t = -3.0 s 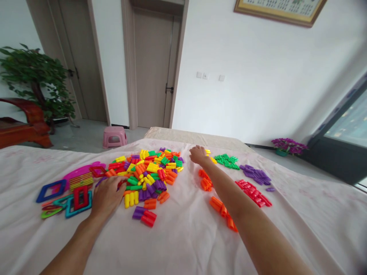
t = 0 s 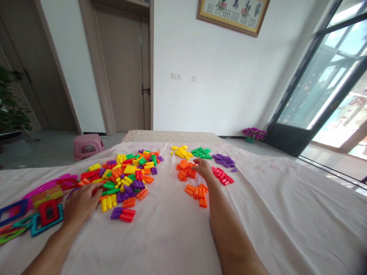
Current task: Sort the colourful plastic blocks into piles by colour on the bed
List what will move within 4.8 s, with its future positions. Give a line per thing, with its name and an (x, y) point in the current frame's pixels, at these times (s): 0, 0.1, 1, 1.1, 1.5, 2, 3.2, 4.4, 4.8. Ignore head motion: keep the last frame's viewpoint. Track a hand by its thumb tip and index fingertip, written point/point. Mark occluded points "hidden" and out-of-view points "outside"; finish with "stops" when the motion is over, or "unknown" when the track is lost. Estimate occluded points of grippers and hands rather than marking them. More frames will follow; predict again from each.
orange three-tube block: (190, 190) (190, 190) (189, 190) (186, 191) (184, 195) stops
orange two-tube block: (142, 194) (142, 194) (142, 194) (142, 194) (142, 194) (142, 194) (142, 194) (190, 166) hidden
right hand: (193, 167)/(193, 161) (188, 165)/(189, 160) (191, 183)/(186, 181) (192, 186)/(186, 184) (197, 177)/(190, 176) (194, 188)/(189, 187) (166, 189)/(159, 184) (190, 168)/(188, 161) (167, 177)/(161, 172)

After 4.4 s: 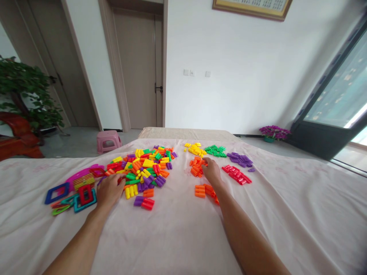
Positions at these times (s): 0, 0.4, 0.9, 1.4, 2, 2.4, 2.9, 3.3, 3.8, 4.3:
orange two-tube block: (149, 193) (149, 193) (149, 193) (148, 193) (184, 172) (203, 161) hidden hidden hidden hidden
red ridged block: (148, 204) (148, 204) (148, 204) (148, 204) (148, 204) (148, 204) (148, 204) (147, 205) (170, 170) (226, 160)
right hand: (205, 165)/(203, 159) (182, 173)/(177, 168) (174, 182)/(166, 181) (150, 195)/(147, 189) (163, 179)/(163, 178) (203, 160)/(202, 160) (171, 178)/(167, 179) (144, 214)/(149, 204) (172, 168)/(172, 175) (228, 161)/(226, 161)

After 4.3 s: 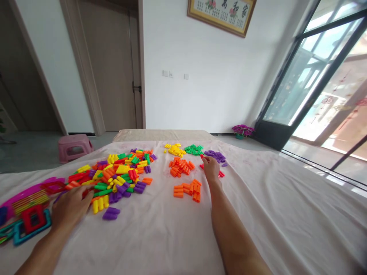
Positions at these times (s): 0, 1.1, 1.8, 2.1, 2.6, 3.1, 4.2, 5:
orange two-tube block: (147, 181) (147, 181) (147, 181) (147, 181) (147, 181) (146, 181) (171, 163) hidden
purple ridged block: (140, 187) (140, 185) (177, 156) (220, 157) hidden hidden hidden hidden
right hand: (204, 158)/(203, 158) (140, 188)/(142, 182) (179, 158)/(179, 154) (217, 155)/(218, 154) (213, 157)/(213, 151) (148, 183)/(142, 177) (173, 167)/(173, 158) (159, 182)/(152, 178)

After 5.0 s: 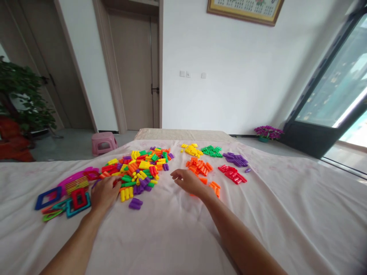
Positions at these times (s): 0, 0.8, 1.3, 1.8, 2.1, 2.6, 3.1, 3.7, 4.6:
red ridged block: (153, 171) (159, 168) (220, 164) hidden hidden hidden hidden hidden hidden
orange two-tube block: hidden hidden (154, 175) (154, 175) (154, 175) (157, 173) (168, 174) (186, 184) (186, 184)
left hand: (119, 180)/(119, 179) (118, 180)/(120, 178) (118, 180)/(119, 179) (118, 179)/(119, 179) (118, 180)/(120, 178) (118, 180)/(120, 178) (119, 180)/(120, 178) (118, 180)/(121, 178) (137, 180)/(137, 181)
right hand: (177, 180)/(171, 176) (162, 169)/(157, 168) (223, 164)/(219, 164) (224, 162)/(222, 159) (173, 177)/(168, 174) (158, 177)/(156, 170) (173, 179)/(169, 172) (166, 179)/(162, 179) (145, 183)/(143, 180)

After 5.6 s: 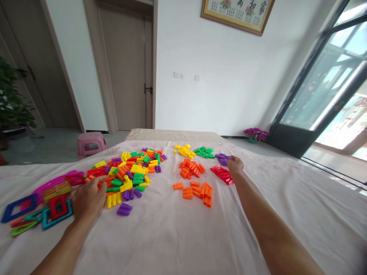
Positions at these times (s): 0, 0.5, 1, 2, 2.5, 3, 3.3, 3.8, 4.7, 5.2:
small yellow block: (147, 180) (147, 180) (146, 179) (181, 162) (180, 157) (179, 157) (179, 157) hidden hidden hidden
wide yellow ridged block: (137, 169) (137, 169) (137, 169) (137, 169) (137, 169) (137, 169) (137, 169) (137, 169) (135, 168) (158, 160)

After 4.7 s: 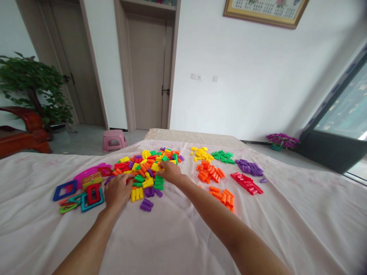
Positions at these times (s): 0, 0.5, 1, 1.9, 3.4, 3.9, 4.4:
wide yellow ridged block: (156, 167) (178, 161) (198, 153) hidden hidden hidden hidden
small purple block: (176, 170) (176, 170) (176, 170) (175, 167) (231, 167) (257, 179) (251, 177)
right hand: (156, 173)/(159, 168) (180, 162)/(179, 165) (202, 156)/(199, 151) (172, 168)/(172, 165) (231, 169)/(230, 162) (262, 183)/(257, 179) (257, 179)/(252, 174)

